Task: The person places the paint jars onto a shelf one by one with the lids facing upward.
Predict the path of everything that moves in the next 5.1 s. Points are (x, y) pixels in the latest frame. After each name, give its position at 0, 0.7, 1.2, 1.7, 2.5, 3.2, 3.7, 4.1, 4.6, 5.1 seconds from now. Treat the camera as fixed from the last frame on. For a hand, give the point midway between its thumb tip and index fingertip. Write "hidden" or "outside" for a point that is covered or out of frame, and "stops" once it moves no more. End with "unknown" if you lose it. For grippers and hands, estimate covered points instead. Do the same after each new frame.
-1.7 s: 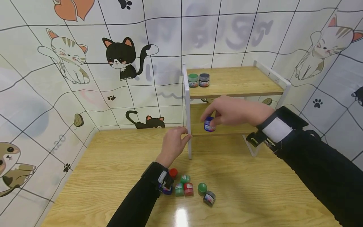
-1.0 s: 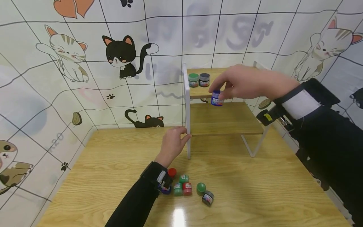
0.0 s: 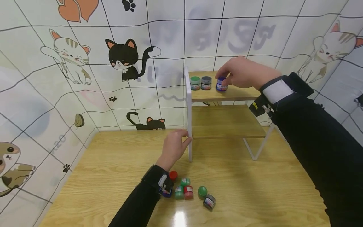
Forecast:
right hand: (221, 81) (217, 80) (217, 79) (220, 76) (219, 98) (209, 132) (205, 160) (205, 180) (202, 192) (203, 190)

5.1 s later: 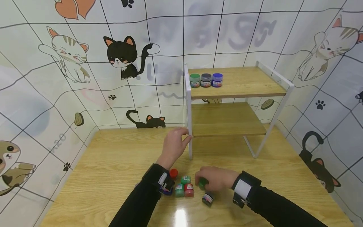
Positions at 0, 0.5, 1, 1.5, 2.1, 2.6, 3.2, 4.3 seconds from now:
green paint jar: (203, 183) (203, 181) (205, 180) (208, 178) (210, 176) (211, 176) (213, 171) (214, 153)
right hand: (204, 188) (203, 182) (206, 181) (208, 181) (208, 178) (211, 178) (214, 172) (213, 155)

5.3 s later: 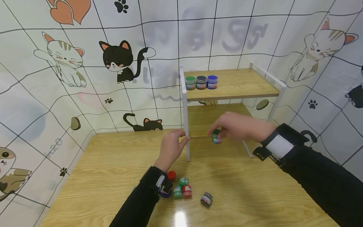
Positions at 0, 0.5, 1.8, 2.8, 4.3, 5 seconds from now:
green paint jar: (217, 137) (219, 121) (228, 83) (223, 82) stops
right hand: (215, 137) (219, 121) (227, 80) (223, 79) (208, 129) (205, 175)

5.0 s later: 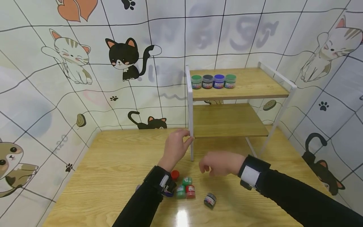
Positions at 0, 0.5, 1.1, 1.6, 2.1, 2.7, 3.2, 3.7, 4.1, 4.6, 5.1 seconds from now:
black paint jar: (210, 201) (210, 201) (210, 200) (210, 190) (209, 183) (209, 181) (211, 175) (213, 167) (216, 161) (222, 150) (224, 140)
right hand: (209, 176) (213, 194) (212, 202) (211, 193) (211, 187) (208, 185) (209, 175) (211, 168) (215, 162) (221, 150) (224, 139)

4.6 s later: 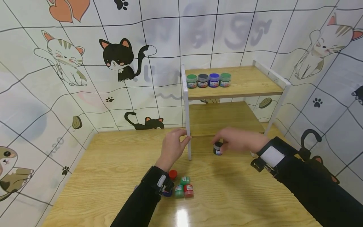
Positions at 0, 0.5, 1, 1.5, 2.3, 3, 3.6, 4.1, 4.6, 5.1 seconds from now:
black paint jar: (218, 148) (221, 139) (224, 121) (229, 109) (245, 83) (237, 81) stops
right hand: (218, 148) (220, 138) (225, 121) (229, 107) (245, 79) (237, 77) (236, 77) (238, 76) (237, 82) (232, 101)

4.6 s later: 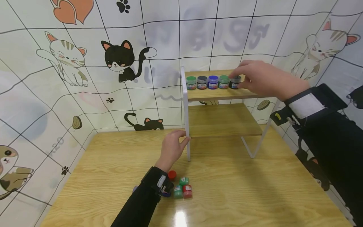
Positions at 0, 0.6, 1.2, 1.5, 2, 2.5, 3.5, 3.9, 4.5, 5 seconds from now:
right hand: (235, 84) (231, 102) (215, 141) (209, 150) (201, 168) (190, 176) (183, 178) (183, 179) (185, 179) (188, 178)

